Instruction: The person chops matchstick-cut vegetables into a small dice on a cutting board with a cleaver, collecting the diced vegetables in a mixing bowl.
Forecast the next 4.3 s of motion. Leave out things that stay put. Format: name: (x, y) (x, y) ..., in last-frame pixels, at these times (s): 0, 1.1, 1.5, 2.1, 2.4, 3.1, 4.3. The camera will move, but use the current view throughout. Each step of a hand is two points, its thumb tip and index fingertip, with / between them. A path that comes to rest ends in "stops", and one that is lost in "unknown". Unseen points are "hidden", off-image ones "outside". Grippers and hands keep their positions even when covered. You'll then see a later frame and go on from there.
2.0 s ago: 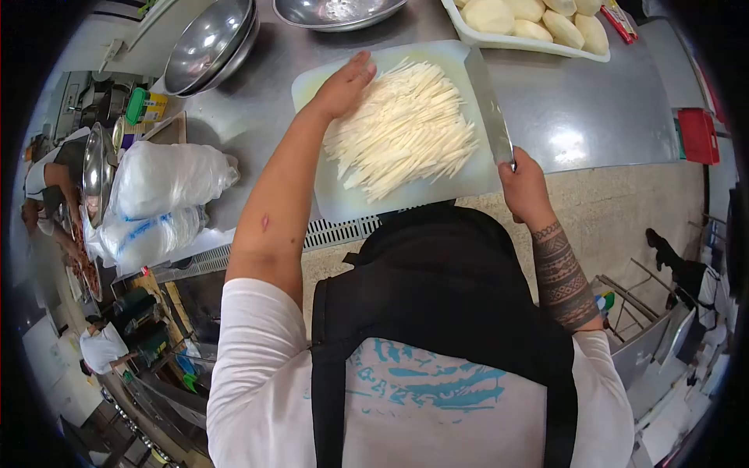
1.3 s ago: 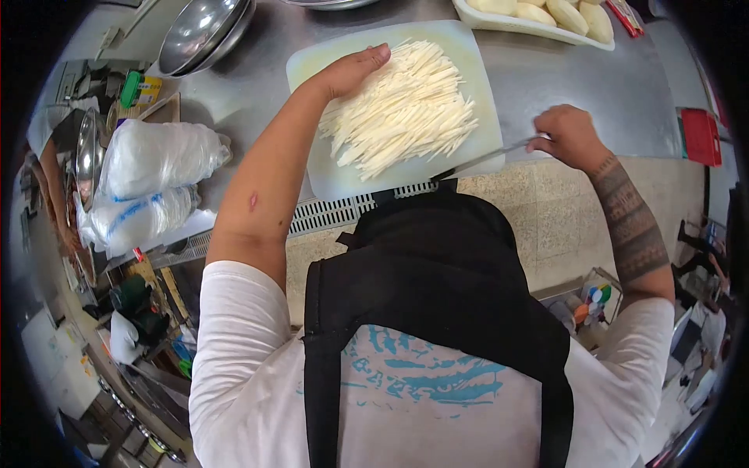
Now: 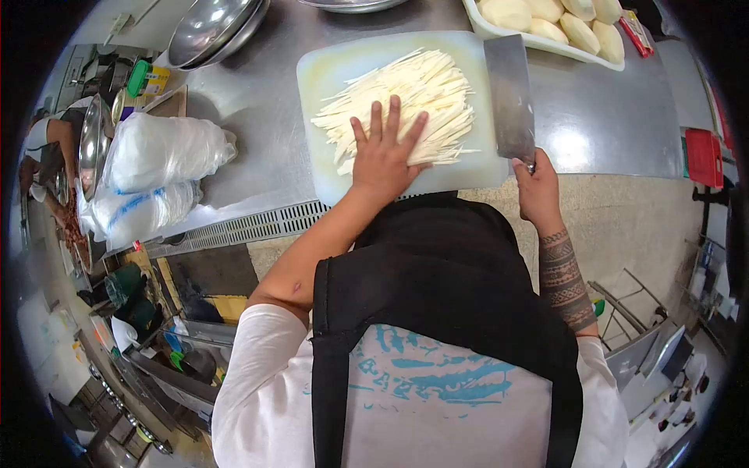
steel cleaver: (511, 103) (502, 100) (501, 98) (503, 99) (503, 100) (501, 100) (491, 99)
left hand: (429, 168)/(426, 117) (354, 98)/(342, 89) (409, 143)/(383, 100) (438, 153)/(461, 130) (476, 141)/(469, 124) (480, 144)/(470, 135) (427, 157)/(434, 118)
right hand: (516, 160)/(518, 154) (508, 164)/(510, 142) (507, 162)/(509, 141) (509, 163)/(511, 142) (511, 163)/(512, 141) (514, 160)/(511, 141) (491, 166)/(498, 141)

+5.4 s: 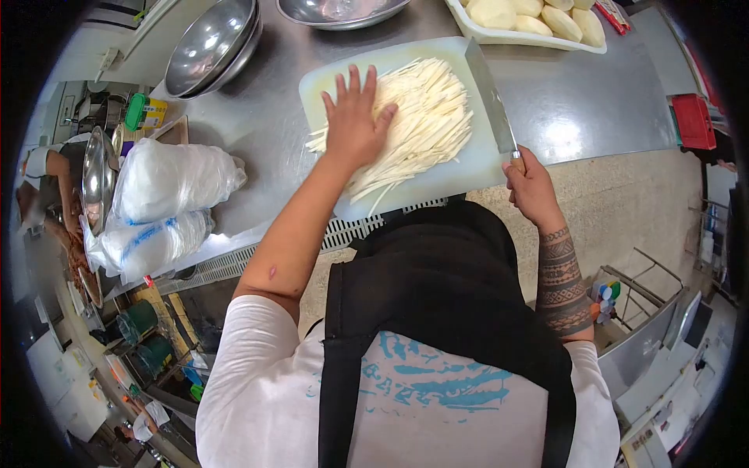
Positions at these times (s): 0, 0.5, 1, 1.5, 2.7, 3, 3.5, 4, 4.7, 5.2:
steel cleaver: (493, 102) (492, 88) (478, 73) (468, 72) (466, 76) (462, 76) (468, 82) (473, 79) (459, 85) (469, 76)
pile of matchstick-cut vegetables: (404, 123) (423, 115) (423, 114) (401, 113) (407, 115) (407, 115) (411, 113) (414, 112) (475, 104) (475, 104)
left hand: (391, 105)/(369, 69) (391, 64)/(370, 66) (424, 62)/(409, 65) (435, 74)/(433, 63) (434, 74)/(432, 65) (433, 74)/(431, 65) (432, 71)/(428, 62) (429, 70)/(426, 63) (447, 49)/(443, 49) (412, 75)/(401, 70)
right hand: (505, 163)/(507, 146) (521, 147)/(518, 134) (515, 123)/(510, 120) (502, 122)/(497, 118) (501, 122)/(505, 127) (490, 121)/(496, 126) (497, 125)/(501, 130) (502, 125)/(507, 130) (479, 128)/(485, 130) (498, 124)/(505, 133)

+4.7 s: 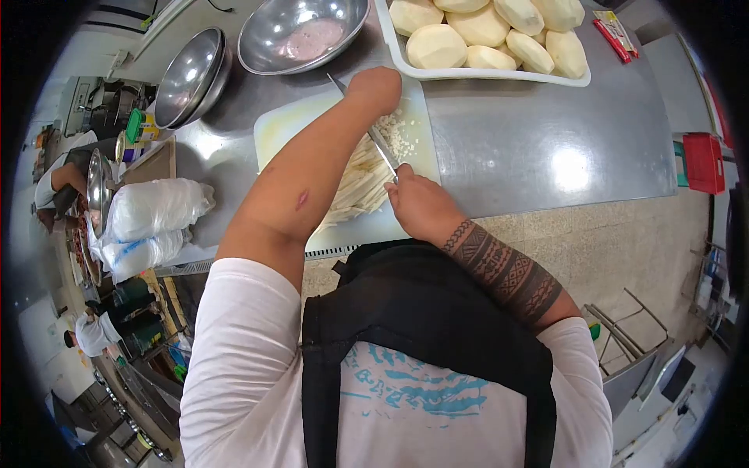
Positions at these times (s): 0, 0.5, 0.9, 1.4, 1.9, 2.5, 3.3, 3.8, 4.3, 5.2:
steel cleaver: (377, 138) (388, 128) (392, 132) (378, 149) (376, 146) (366, 133) (365, 137) (366, 151) (362, 152) (354, 153)
pile of matchstick-cut vegetables: (355, 178) (355, 178) (316, 181) (299, 187) (310, 177) (309, 179) (310, 180) (309, 179) (307, 180) (305, 184)
left hand: (385, 91)/(385, 90) (318, 137)/(313, 130) (397, 192)/(399, 161) (352, 144)/(341, 120) (350, 127)/(351, 117) (346, 125)/(352, 114) (348, 129)/(351, 119) (347, 124)/(348, 119) (347, 126)/(346, 119) (339, 135)/(345, 121)
right hand: (390, 185)/(404, 183) (414, 179)/(426, 187) (427, 182)/(433, 192) (400, 205)/(410, 202) (406, 204)/(419, 201) (395, 182)/(409, 184) (393, 192)/(408, 193) (390, 205)/(405, 205) (386, 206)/(401, 206) (381, 213)/(398, 214)

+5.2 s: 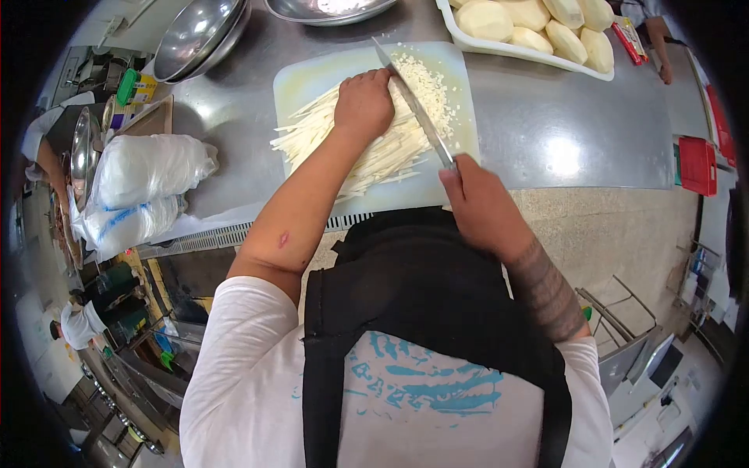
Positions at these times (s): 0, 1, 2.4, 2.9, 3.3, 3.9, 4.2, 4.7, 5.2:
steel cleaver: (415, 105) (411, 112) (402, 105) (400, 89) (404, 95) (394, 92) (389, 91) stops
left hand: (381, 91)/(385, 78) (382, 89)/(384, 80) (359, 98)/(346, 84) (363, 81)/(359, 88) (365, 90)/(365, 80) (365, 90)/(364, 83) (366, 90)/(364, 83) (362, 91)/(360, 86) (360, 92)/(357, 87)
right hand: (445, 170)/(455, 174) (436, 167)/(447, 173) (433, 156)/(444, 159) (435, 140)/(446, 144) (445, 148)/(457, 151) (430, 135)/(446, 142) (427, 140)/(443, 147) (433, 138)/(449, 147) (422, 126)/(437, 134)

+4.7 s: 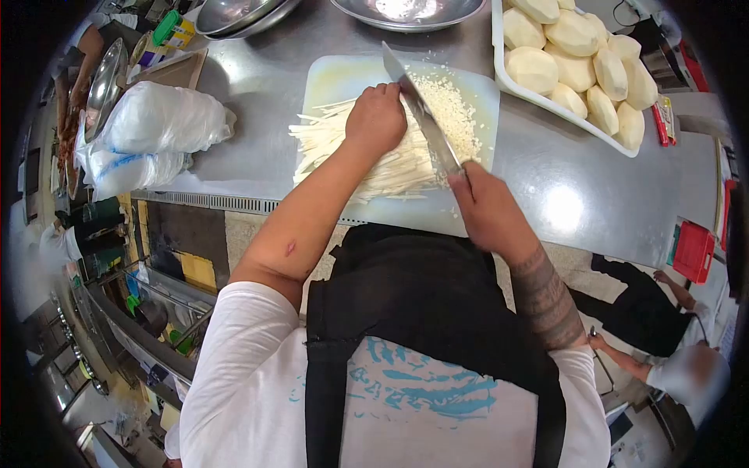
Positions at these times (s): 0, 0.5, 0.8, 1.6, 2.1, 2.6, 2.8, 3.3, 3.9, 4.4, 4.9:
steel cleaver: (424, 115) (420, 110) (423, 112) (428, 127) (433, 131) (432, 138) (431, 138) (436, 161) (432, 157) (432, 150) (426, 138)
pile of matchstick-cut vegetables: (362, 149) (362, 149) (361, 147) (361, 144) (356, 140) (355, 142) (354, 140) (351, 139) stops
left hand: (395, 104)/(393, 98) (392, 104)/(391, 98) (391, 104)/(390, 98) (413, 195)/(404, 142) (402, 201)/(398, 139) (418, 185)/(422, 134) (413, 182)/(417, 131) (413, 153)/(423, 143) (414, 151)/(422, 142) stops
right hand: (451, 175)/(462, 186) (443, 158)/(454, 169) (447, 165)/(459, 177) (451, 189)/(462, 194) (453, 195)/(461, 199) (454, 202)/(457, 210) (448, 201)/(453, 207) (453, 233)/(458, 236) (441, 224)/(448, 231) (439, 224)/(446, 231) (433, 200)/(439, 207)

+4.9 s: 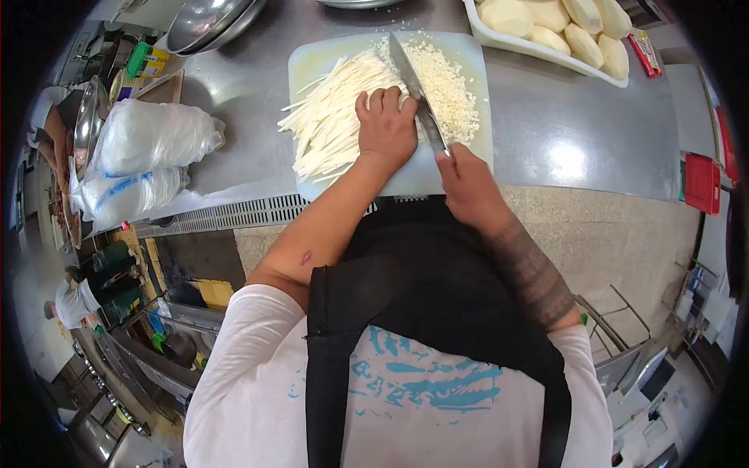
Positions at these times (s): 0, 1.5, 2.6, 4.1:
steel cleaver: (419, 96) (421, 149) (414, 156) (464, 93)
pile of matchstick-cut vegetables: (342, 111) (322, 140) (320, 137) (347, 117)
pile of diced vegetables: (447, 89) (447, 89) (447, 89) (440, 109)
left hand: (408, 114)/(411, 104) (396, 108)/(401, 98) (392, 108)/(398, 98) (412, 148)/(409, 141)
right hand: (440, 156)/(448, 164) (425, 176)/(433, 187) (414, 191)/(421, 202) (496, 155)/(504, 172)

